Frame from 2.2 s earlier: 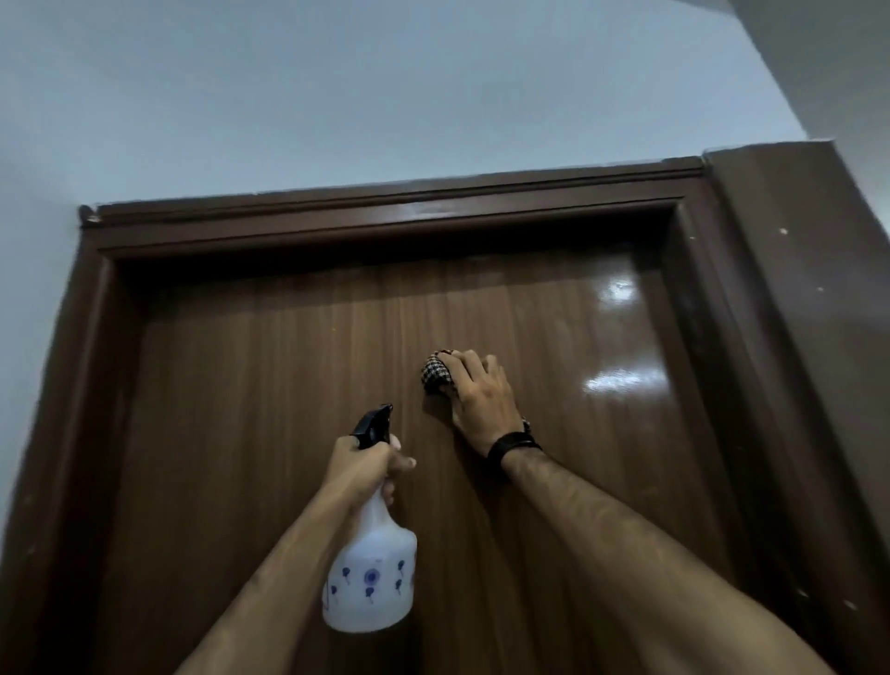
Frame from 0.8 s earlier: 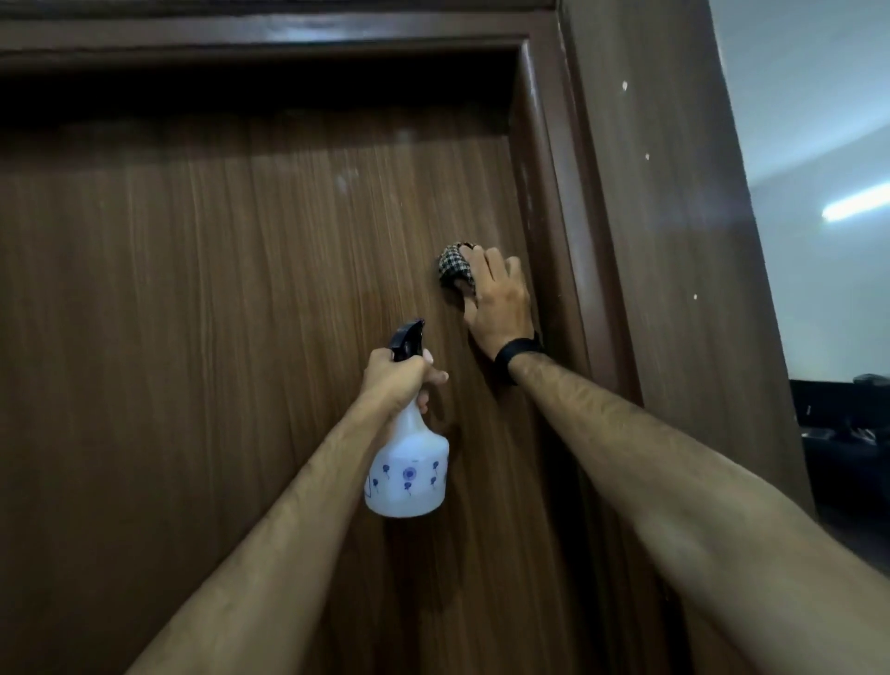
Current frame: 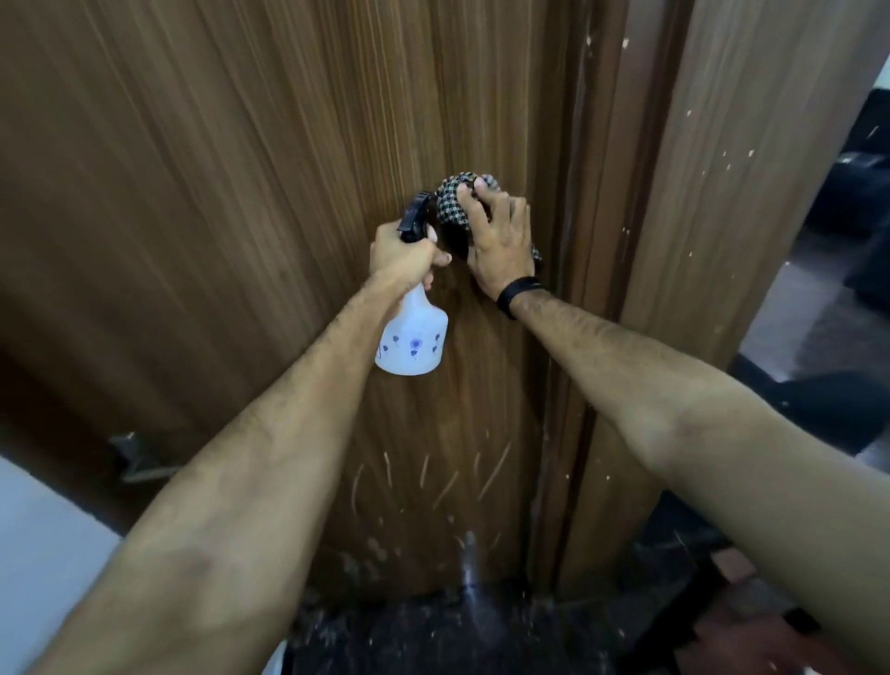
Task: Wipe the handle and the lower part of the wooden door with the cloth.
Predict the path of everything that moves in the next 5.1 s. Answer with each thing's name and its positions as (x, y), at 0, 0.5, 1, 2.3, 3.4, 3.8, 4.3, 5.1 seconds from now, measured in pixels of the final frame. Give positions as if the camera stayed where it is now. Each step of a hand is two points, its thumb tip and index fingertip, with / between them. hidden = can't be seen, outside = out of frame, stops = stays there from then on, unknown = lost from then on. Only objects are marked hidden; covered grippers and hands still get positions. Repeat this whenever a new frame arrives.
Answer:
white spray bottle with black trigger: (413, 309) (403, 452) (408, 555) (465, 519) (464, 540) (464, 544) (462, 544) (452, 553)
black and white checkered cloth: (463, 203) (476, 359) (506, 439) (509, 430) (508, 438) (487, 473) (485, 455) (475, 486)
left hand: (437, 261)/(433, 246) (422, 409)/(422, 395) (433, 505)/(427, 499) (484, 479)/(481, 482) (479, 499)/(478, 504) (477, 503)/(477, 508) (477, 506)/(476, 505) (465, 516)/(463, 514)
right hand: (484, 230)/(471, 182) (496, 377)/(485, 351) (509, 448)/(517, 432) (514, 438)/(515, 430) (505, 444)/(513, 435) (491, 477)/(489, 467) (486, 458)/(487, 452) (480, 488)/(475, 481)

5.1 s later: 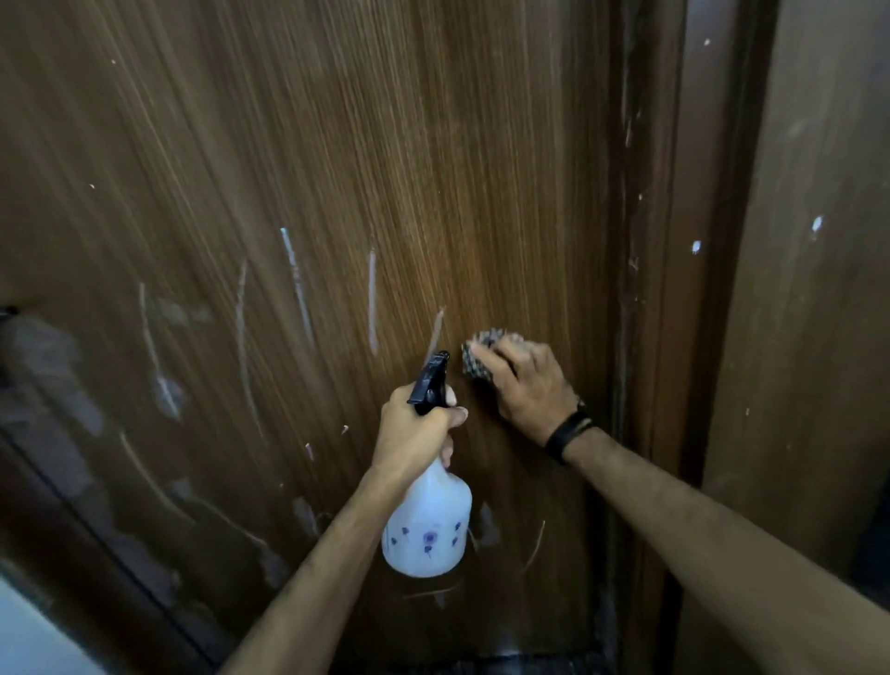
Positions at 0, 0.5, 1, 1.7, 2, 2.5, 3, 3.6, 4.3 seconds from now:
white spray bottle with black trigger: (428, 488) (411, 481) (376, 504) (359, 473) (359, 489) (350, 477) (334, 480) (259, 526) (277, 487)
black and white checkered cloth: (483, 356) (450, 252) (430, 351) (433, 249) (401, 281) (388, 324) (357, 360) (348, 303) (295, 198)
left hand: (458, 411)/(453, 404) (431, 401)/(426, 396) (400, 417)/(394, 412) (374, 374)/(371, 391) (373, 398)/(365, 413) (356, 391)/(349, 409) (340, 407)/(339, 412) (268, 441)/(264, 446) (287, 397)/(283, 412)
right hand: (493, 366)/(480, 337) (456, 271)/(460, 230) (443, 363)/(423, 331) (436, 272)/(449, 223) (403, 295)/(410, 252) (397, 338)/(397, 315) (381, 374)/(361, 347) (364, 309)/(349, 288) (306, 209)/(300, 174)

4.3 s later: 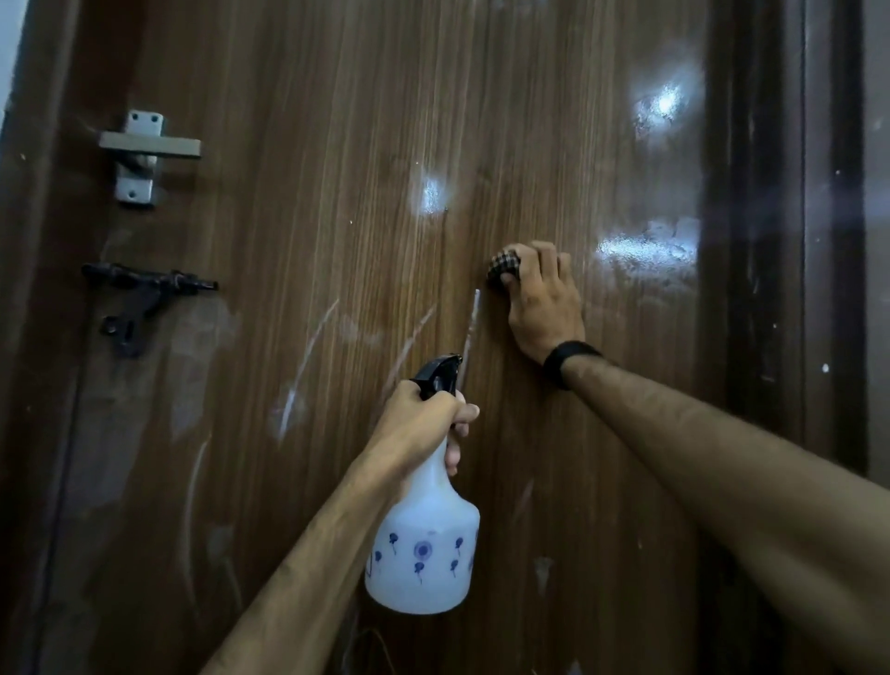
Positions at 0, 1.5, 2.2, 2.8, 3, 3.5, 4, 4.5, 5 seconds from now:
white spray bottle with black trigger: (426, 509) (351, 514) (313, 505) (260, 538) (244, 547) (249, 528) (301, 499) (274, 499) (252, 520)
black and white checkered cloth: (503, 269) (451, 310) (400, 364) (372, 407) (362, 464) (358, 478) (378, 312) (343, 292) (326, 270)
left hand: (470, 409)/(467, 420) (400, 422)/(394, 426) (369, 417)/(363, 420) (337, 458)/(320, 455) (327, 463)/(317, 462) (311, 440)/(302, 443) (338, 413)/(329, 410) (318, 412)/(308, 413) (307, 431)/(301, 431)
right hand: (510, 277)/(514, 255) (470, 319)/(457, 285) (429, 366)/(403, 335) (402, 403)/(372, 377) (392, 459)/(355, 433) (386, 472)/(346, 453) (398, 321)/(382, 293) (371, 302)/(345, 273) (349, 284)/(326, 258)

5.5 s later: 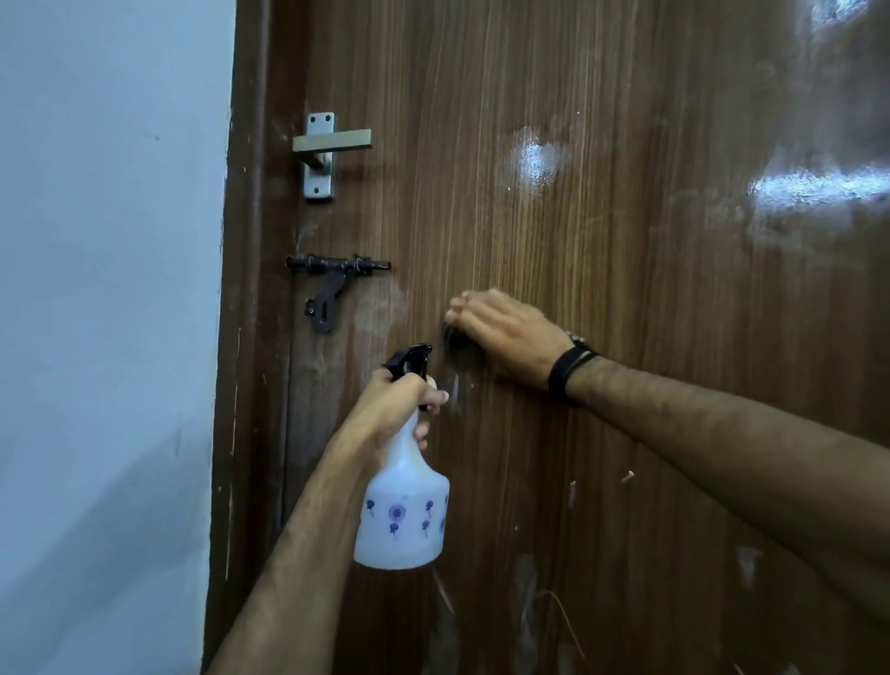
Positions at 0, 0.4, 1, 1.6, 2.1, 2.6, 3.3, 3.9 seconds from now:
white spray bottle with black trigger: (403, 482) (383, 508) (360, 508) (358, 502) (337, 490) (333, 485) (316, 487) (306, 499)
black and white checkered cloth: (458, 335) (446, 368) (430, 444) (423, 303) (380, 312) (359, 337) (352, 296) (313, 353)
left hand: (441, 400)/(437, 397) (438, 438)/(430, 432) (404, 432)/(403, 424) (390, 424)/(391, 418) (366, 408)/(362, 403) (358, 404)/(354, 400) (342, 405)/(340, 398) (317, 414)/(317, 406)
right hand: (482, 333)/(457, 309) (486, 370)/(448, 341) (469, 439)/(429, 420) (457, 305)/(427, 282) (405, 314)/(385, 299) (373, 334)/(360, 326) (382, 295)/(365, 293) (333, 359)/(321, 348)

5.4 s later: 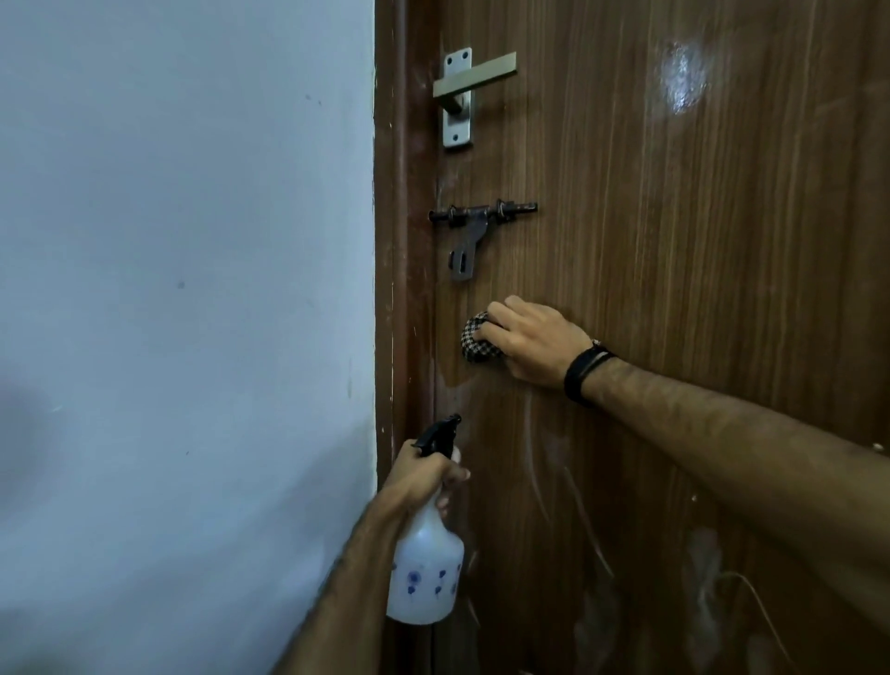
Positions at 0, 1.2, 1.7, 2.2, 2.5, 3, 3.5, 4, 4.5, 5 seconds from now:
white spray bottle with black trigger: (427, 540) (428, 609) (431, 621) (415, 653) (411, 661) (430, 663) (484, 636) (500, 622) (486, 616) (485, 637)
black and white checkered cloth: (480, 338) (438, 454) (468, 394) (454, 426) (441, 527) (439, 490) (508, 375) (568, 410) (554, 396) (554, 553)
left hand: (463, 477)/(460, 462) (447, 534)/(445, 522) (451, 547)/(451, 537) (437, 578)/(436, 573) (432, 586)/(431, 581) (451, 588)/(448, 574) (517, 570)/(512, 550) (540, 562)/(534, 539) (524, 552)/(524, 529) (526, 567)/(527, 545)
right hand: (507, 345)/(489, 332) (452, 450)/(428, 434) (498, 399)/(477, 381) (481, 431)/(464, 417) (458, 531)/(443, 523) (452, 490)/(431, 477) (537, 365)/(516, 357) (599, 413)/(567, 389) (589, 414)/(557, 380) (584, 557)/(559, 544)

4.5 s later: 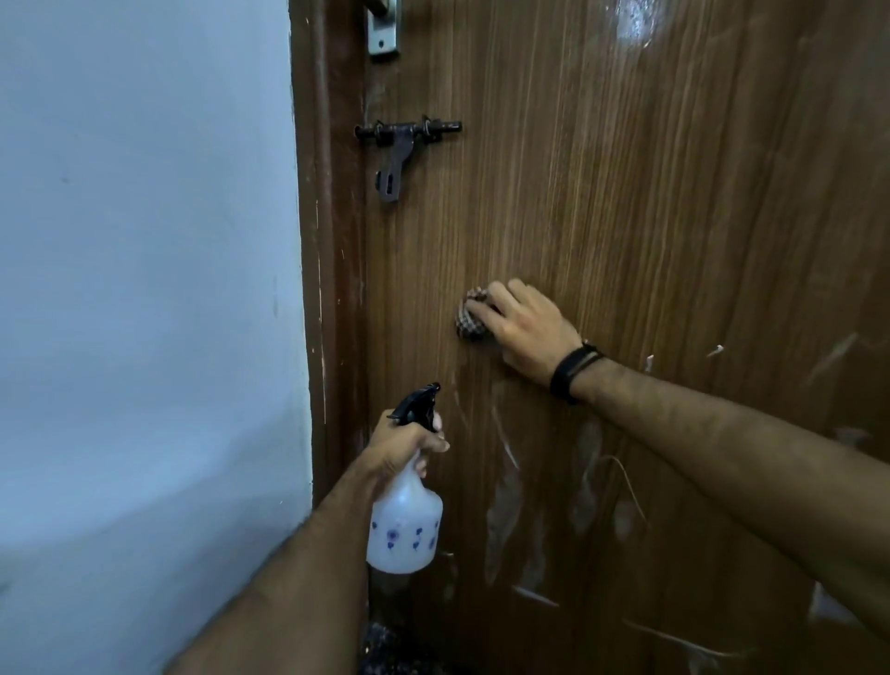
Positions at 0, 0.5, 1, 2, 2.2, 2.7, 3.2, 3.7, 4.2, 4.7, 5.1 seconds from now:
white spray bottle with black trigger: (406, 501) (404, 517) (428, 514) (544, 448) (550, 456) (528, 438) (533, 430) (655, 495) (674, 513) (656, 490) (665, 496)
black and white checkered cloth: (474, 316) (471, 453) (503, 447) (767, 301) (719, 367) (666, 360) (659, 305) (871, 305) outside (881, 436) (842, 503)
left hand: (442, 450)/(442, 431) (442, 462)/(444, 444) (470, 462)/(472, 443) (625, 412)/(625, 399) (636, 428)/(630, 415) (616, 414)/(613, 398) (623, 400)/(618, 385) (772, 487)/(773, 472) (790, 510)/(785, 495) (764, 479)/(772, 462) (785, 490)/(785, 474)
right hand: (504, 331)/(477, 300) (495, 454)/(476, 446) (528, 443)/(510, 437) (788, 315)/(761, 274) (761, 362)/(708, 342) (707, 354)/(664, 332) (693, 299)/(653, 278) outside/(885, 277) outside (887, 435)/outside (851, 522)/(863, 491)

